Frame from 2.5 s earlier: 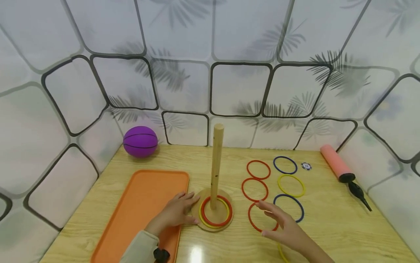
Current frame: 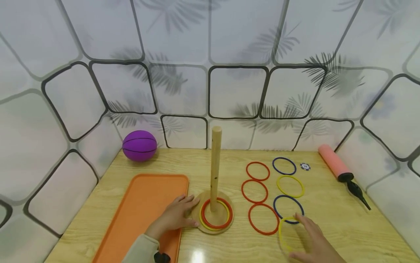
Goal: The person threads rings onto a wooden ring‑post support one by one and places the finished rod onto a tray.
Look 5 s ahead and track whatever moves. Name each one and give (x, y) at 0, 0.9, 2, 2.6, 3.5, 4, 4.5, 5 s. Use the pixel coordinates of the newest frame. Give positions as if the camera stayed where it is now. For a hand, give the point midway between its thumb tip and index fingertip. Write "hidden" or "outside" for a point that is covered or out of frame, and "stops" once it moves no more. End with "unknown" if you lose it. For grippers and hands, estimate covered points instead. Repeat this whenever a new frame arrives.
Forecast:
yellow plastic ring: (296, 236) (281, 180) (239, 126) (222, 137) (223, 177) (222, 199) (217, 210) (218, 211)
right hand: (289, 231) (278, 176) (240, 117) (222, 129) (223, 171) (221, 190) (217, 202) (217, 203)

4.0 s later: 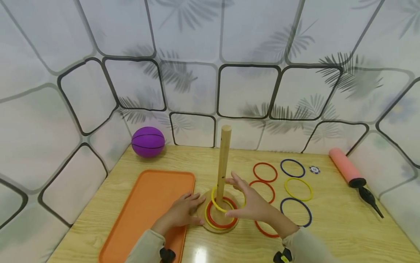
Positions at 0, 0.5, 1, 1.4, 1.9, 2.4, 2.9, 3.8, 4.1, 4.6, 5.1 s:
yellow plastic ring: (228, 199) (223, 210) (224, 211) (224, 214) stops
right hand: (228, 190) (223, 201) (223, 203) (224, 204) (229, 200) (242, 192) (267, 187) (297, 208) stops

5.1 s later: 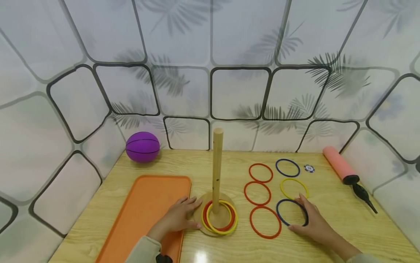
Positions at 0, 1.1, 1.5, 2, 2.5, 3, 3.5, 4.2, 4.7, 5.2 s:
blue plastic ring: (292, 213) (298, 187) (291, 166) (278, 149) (266, 134) (243, 129) (223, 136) (222, 161) (220, 184) (220, 202)
right hand: (293, 207) (300, 182) (293, 161) (282, 142) (269, 126) (248, 120) (227, 127) (223, 152) (220, 177) (220, 194)

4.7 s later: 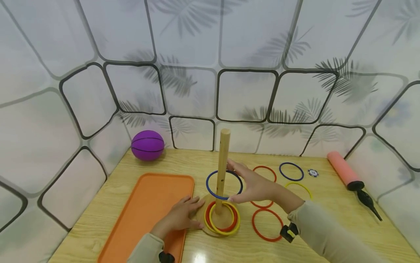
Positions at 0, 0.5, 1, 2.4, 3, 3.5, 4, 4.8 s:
blue plastic ring: (224, 185) (223, 203) (224, 215) stops
red plastic ring: (268, 225) (268, 225) (268, 225) (273, 223) (273, 224) (273, 224) (276, 225) (278, 202)
right hand: (225, 177) (224, 195) (223, 207) (268, 218) (271, 223) (269, 221) (272, 221) (275, 198)

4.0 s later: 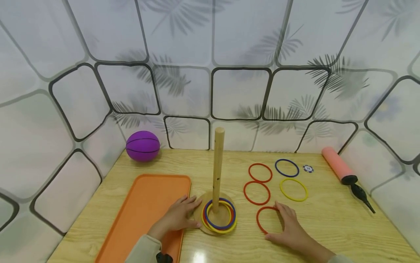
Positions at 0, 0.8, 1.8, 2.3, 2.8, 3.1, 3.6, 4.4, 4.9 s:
red plastic ring: (272, 222) (273, 198) (269, 149) (250, 132) (224, 138) (219, 145) (222, 161) (222, 195) (222, 207)
right hand: (269, 218) (271, 195) (267, 144) (250, 126) (223, 132) (217, 138) (218, 160) (217, 190) (220, 201)

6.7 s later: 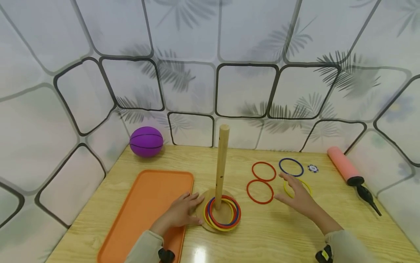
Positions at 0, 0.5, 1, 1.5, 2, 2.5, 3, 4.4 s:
yellow plastic ring: (298, 190) (298, 190) (298, 190) (296, 189) (296, 190) (296, 190) (297, 183) (254, 122)
right hand: (276, 183) (298, 180) (296, 183) (295, 187) (296, 187) (295, 188) (293, 180) (254, 117)

